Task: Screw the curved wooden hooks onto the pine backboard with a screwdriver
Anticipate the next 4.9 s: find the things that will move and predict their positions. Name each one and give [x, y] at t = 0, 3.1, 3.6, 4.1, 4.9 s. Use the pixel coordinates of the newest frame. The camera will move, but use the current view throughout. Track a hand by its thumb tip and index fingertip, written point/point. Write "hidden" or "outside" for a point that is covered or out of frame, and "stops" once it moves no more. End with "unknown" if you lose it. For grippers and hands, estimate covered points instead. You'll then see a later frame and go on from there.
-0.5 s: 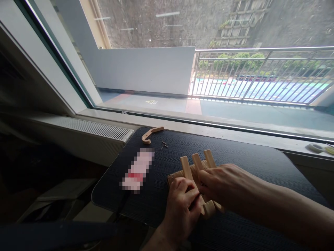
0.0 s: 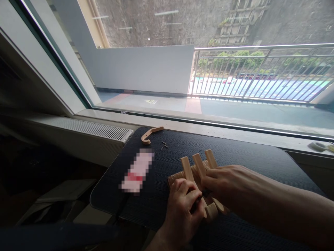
pine backboard with curved hooks: [199, 185] [197, 185] [201, 188] [216, 203] [231, 212]
black-handled screwdriver: hidden hidden [221, 185] [248, 227] [272, 197]
left hand: [199, 199]/[203, 199] [198, 198]/[200, 199] [189, 199]/[194, 197] [187, 209]/[189, 206] [190, 190]/[187, 179]

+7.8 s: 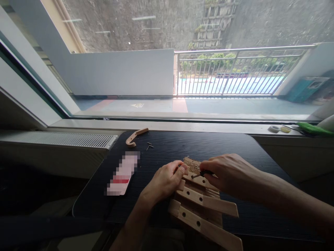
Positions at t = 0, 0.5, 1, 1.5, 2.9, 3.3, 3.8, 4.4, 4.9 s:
black-handled screwdriver: [204, 172] [195, 171] hidden hidden hidden [195, 174] [193, 176] [195, 174] [197, 173]
left hand: [186, 166]/[188, 168] [189, 165]/[195, 169] [181, 181]/[190, 167] [189, 187]/[191, 174] [189, 185]/[192, 173] [191, 186]/[192, 176] stops
right hand: [209, 172]/[209, 178] [200, 168]/[196, 174] [194, 168]/[199, 175] [200, 174]/[204, 179] [199, 176]/[196, 181] [200, 176]/[198, 172] [199, 173]/[200, 178] [200, 178]/[196, 183] [205, 175]/[195, 169]

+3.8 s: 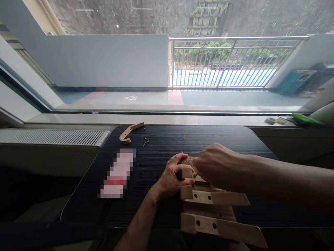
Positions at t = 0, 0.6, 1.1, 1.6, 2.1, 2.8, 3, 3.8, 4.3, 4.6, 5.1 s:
right hand: [204, 171]/[204, 176] [205, 176]/[201, 182] [211, 174]/[200, 166] [207, 176]/[203, 179] [202, 169]/[203, 174] [210, 172]/[212, 178] [208, 169]/[212, 175] [208, 166]/[209, 170] [206, 171]/[205, 179] [209, 170]/[208, 176] [208, 174]/[201, 182]

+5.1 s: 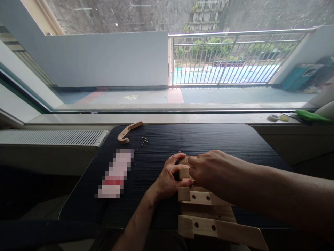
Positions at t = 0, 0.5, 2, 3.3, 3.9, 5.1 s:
black-handled screwdriver: hidden hidden [196, 170] [225, 214] [193, 196] [205, 172]
right hand: [206, 175]/[199, 183] [200, 170]/[201, 167] [204, 168]/[203, 172] [198, 182]/[186, 187] [205, 218]/[192, 208] [208, 173]/[211, 177]

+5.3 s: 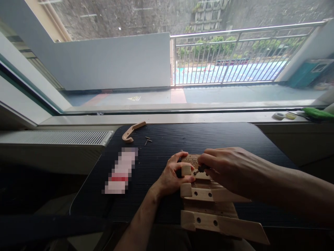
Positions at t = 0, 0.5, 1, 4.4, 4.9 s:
pine backboard with curved hooks: [208, 197] [208, 196] [208, 196] [202, 187] [202, 187]
left hand: [193, 179]/[194, 170] [194, 180]/[194, 170] [194, 180]/[194, 171] [130, 186]/[120, 166] [130, 180]/[114, 164]
right hand: [212, 167]/[209, 171] [207, 165]/[205, 163] [209, 165]/[209, 170] unknown

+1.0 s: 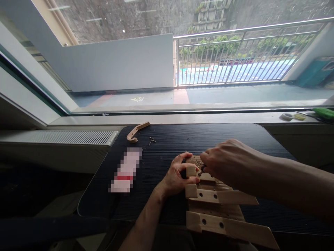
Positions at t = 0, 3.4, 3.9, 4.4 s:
pine backboard with curved hooks: [213, 197] [207, 188] [207, 188] [213, 198]
left hand: [199, 181]/[199, 172] [135, 185]/[125, 166] [135, 179]/[120, 164] [200, 187]/[197, 165]

